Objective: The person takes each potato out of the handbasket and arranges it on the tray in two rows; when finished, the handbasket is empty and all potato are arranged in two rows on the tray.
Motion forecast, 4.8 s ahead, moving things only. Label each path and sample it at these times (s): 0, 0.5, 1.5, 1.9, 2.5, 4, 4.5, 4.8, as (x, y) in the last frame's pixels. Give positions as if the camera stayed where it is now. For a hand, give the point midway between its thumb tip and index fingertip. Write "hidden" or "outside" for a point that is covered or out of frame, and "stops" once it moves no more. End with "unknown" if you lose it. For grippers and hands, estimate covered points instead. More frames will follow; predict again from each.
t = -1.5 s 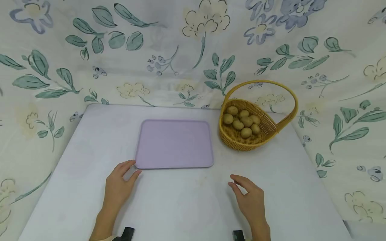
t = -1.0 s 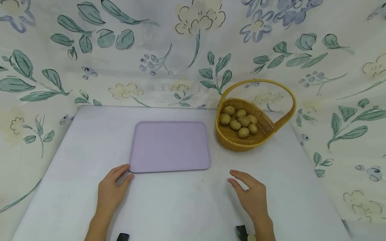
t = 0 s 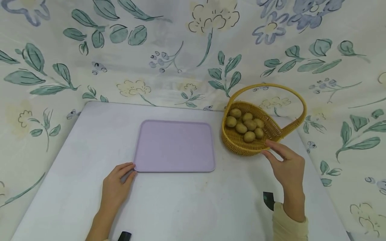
right hand: (261, 147) (265, 137) (261, 122) (255, 121) (248, 119) (243, 113) (240, 117) (239, 121)

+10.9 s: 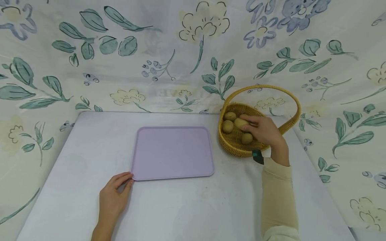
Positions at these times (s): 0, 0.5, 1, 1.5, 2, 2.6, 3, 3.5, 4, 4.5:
small yellow-brown potato: (241, 124) (229, 122) (217, 125) (200, 126) (180, 128) (160, 135) (153, 136) (149, 137) stops
right hand: (237, 122) (226, 122) (214, 126) (196, 126) (175, 128) (154, 135) (148, 136) (144, 138) (143, 137) (142, 135)

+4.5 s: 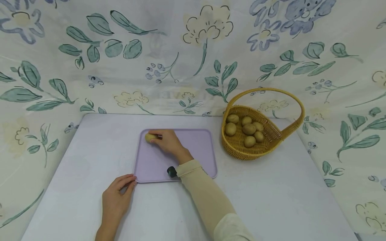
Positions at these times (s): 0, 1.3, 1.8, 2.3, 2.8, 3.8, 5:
right hand: (145, 137) (143, 134) (145, 129) (157, 127) (178, 124) (227, 127) (243, 124)

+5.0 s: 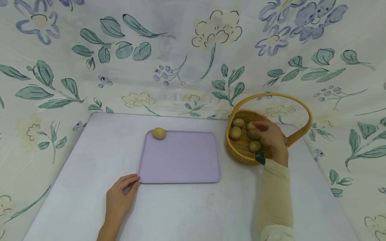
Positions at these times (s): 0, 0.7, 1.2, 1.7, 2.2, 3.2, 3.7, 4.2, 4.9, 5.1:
small yellow-brown potato: (253, 135) (253, 135) (253, 135) (253, 134) (252, 134) (252, 133) (250, 132) (248, 129) stops

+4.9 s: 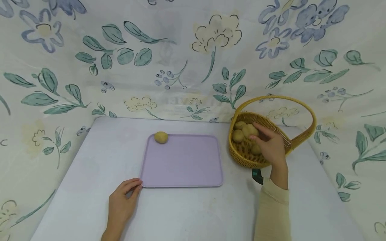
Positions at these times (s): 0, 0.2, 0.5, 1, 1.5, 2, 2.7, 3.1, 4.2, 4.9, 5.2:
small yellow-brown potato: (250, 131) (248, 131) (244, 132) (237, 131) (221, 132) (204, 133) (181, 135) (178, 136) (174, 139) stops
right hand: (248, 131) (246, 131) (243, 131) (234, 131) (217, 132) (200, 132) (177, 134) (174, 135) (170, 138) stops

